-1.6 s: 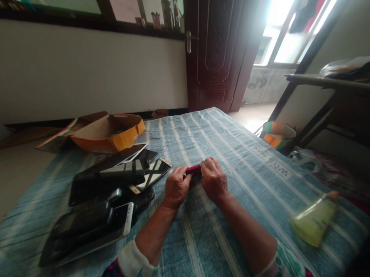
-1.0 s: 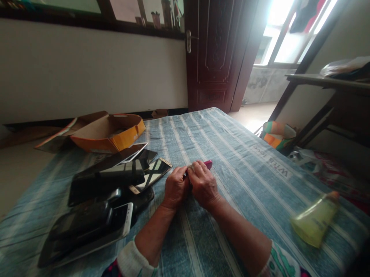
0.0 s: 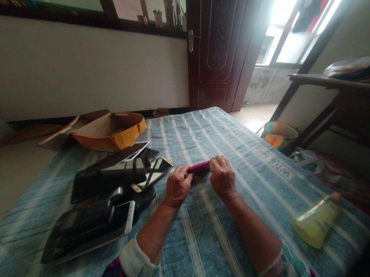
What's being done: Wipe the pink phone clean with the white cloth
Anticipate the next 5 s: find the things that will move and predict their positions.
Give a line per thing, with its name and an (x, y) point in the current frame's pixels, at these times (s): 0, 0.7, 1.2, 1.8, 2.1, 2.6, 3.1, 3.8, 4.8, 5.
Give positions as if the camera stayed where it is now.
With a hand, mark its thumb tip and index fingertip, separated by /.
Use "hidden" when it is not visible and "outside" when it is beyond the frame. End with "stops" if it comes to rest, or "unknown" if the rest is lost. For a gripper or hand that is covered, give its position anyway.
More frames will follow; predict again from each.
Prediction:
pink phone: (199, 168) (203, 164) (199, 168) (192, 169) (199, 168) (193, 169) (201, 167) (210, 161) (195, 166) (192, 169)
white cloth: (212, 162) (189, 173) (209, 165) (209, 165) (209, 165) (213, 165) (216, 164) (214, 163) (203, 165) (199, 168)
left hand: (191, 172)/(192, 168) (191, 172)/(193, 171) (192, 172)/(193, 169) (191, 172)/(193, 170) (192, 172)/(192, 168) (191, 172)/(193, 169) (191, 172)/(191, 168) (209, 160)/(208, 163) (195, 169)/(195, 167) (193, 172)/(193, 171)
right hand: (215, 164)/(209, 164) (193, 178)/(186, 180) (213, 165)/(207, 165) (194, 171)/(193, 174) (212, 164)/(207, 164) (197, 171)/(193, 168) (218, 166)/(210, 160) (215, 163)/(208, 159) (207, 168)/(197, 160) (203, 171)/(194, 164)

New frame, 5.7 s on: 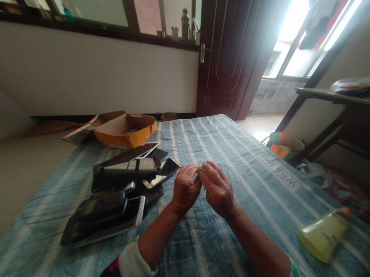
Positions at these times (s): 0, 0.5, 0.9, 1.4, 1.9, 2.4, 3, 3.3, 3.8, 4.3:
pink phone: (197, 176) (203, 169) (201, 168) (200, 168) (200, 170) (196, 178) (196, 180) (201, 179) (210, 169) (202, 177)
white cloth: (201, 170) (213, 168) (210, 170) (209, 175) (209, 175) (202, 177) (199, 181) (209, 172) (196, 183) (213, 169)
left hand: (201, 172)/(202, 173) (202, 172)/(201, 171) (201, 172)/(201, 171) (198, 172)/(198, 170) (204, 173)/(206, 169) (195, 182)/(197, 184) stops
right hand: (207, 178)/(197, 170) (216, 170)/(208, 162) (214, 172)/(205, 163) (210, 176)/(203, 165) (214, 173)/(205, 163) (209, 180)/(198, 173) (205, 183)/(193, 177) (216, 177)/(205, 170) (202, 184)/(191, 178) (220, 173)/(208, 166)

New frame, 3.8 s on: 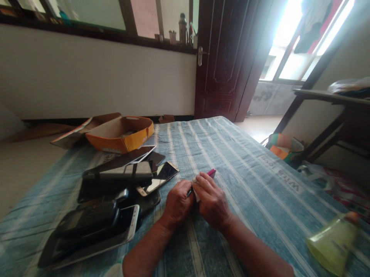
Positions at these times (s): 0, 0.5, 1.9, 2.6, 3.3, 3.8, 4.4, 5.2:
pink phone: (210, 174) (202, 182) (201, 178) (196, 179) (196, 180) (202, 172) (195, 180) (196, 181)
white cloth: (195, 189) (214, 173) (214, 173) (208, 178) (206, 178) (190, 182) (197, 177) (197, 178)
left hand: (194, 188)/(198, 190) (197, 190)/(199, 188) (195, 186)/(195, 183) (192, 183)/(189, 184) (195, 188)/(191, 185) stops
right hand: (202, 191)/(190, 183) (221, 178)/(208, 170) (219, 177)/(210, 167) (213, 175)/(208, 169) (212, 185)/(200, 178) (193, 188)/(185, 187) (202, 186)/(192, 182) (203, 185)/(191, 184)

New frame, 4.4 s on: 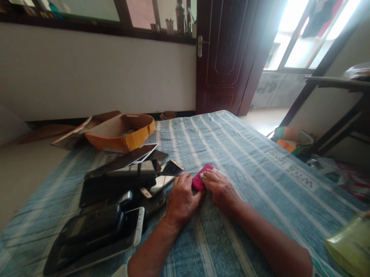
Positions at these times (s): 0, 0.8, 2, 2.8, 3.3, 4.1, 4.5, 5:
white cloth: (203, 175) (202, 176) (202, 176) (220, 164) (209, 175) stops
right hand: (208, 184)/(198, 180) (209, 184)/(197, 182) (208, 183)/(196, 183) (224, 167)/(214, 160) (215, 180)/(202, 174) (209, 181)/(205, 177) stops

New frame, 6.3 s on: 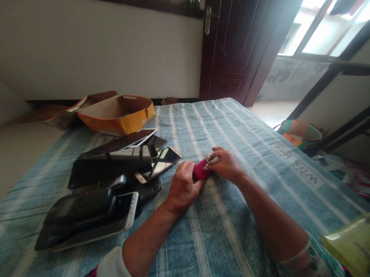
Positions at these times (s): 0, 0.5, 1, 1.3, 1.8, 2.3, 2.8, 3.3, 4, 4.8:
right hand: (208, 168)/(207, 163) (205, 172)/(206, 164) (202, 165)/(204, 162) (203, 163)/(203, 161) (206, 171)/(204, 166) (210, 175)/(206, 166) (203, 168)/(204, 163) (203, 162)/(202, 160) (211, 174)/(206, 167) (203, 163)/(197, 160)

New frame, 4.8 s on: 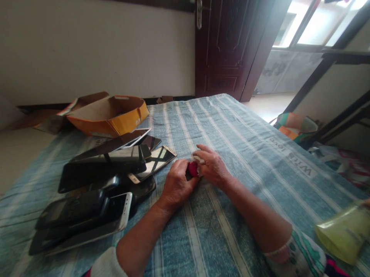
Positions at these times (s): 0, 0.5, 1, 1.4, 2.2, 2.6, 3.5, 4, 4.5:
pink phone: (194, 168) (197, 164) stops
white cloth: (199, 162) (201, 171) (222, 164) (215, 166) (213, 162) (212, 161) (219, 163) (206, 160) (212, 160)
right hand: (197, 161)/(190, 158) (207, 177)/(193, 171) (222, 157)/(218, 161) (213, 160)/(211, 159) (216, 165)/(210, 157) (211, 158)/(207, 154) (224, 158)/(216, 154) (212, 165)/(201, 166) (208, 163)/(207, 168)

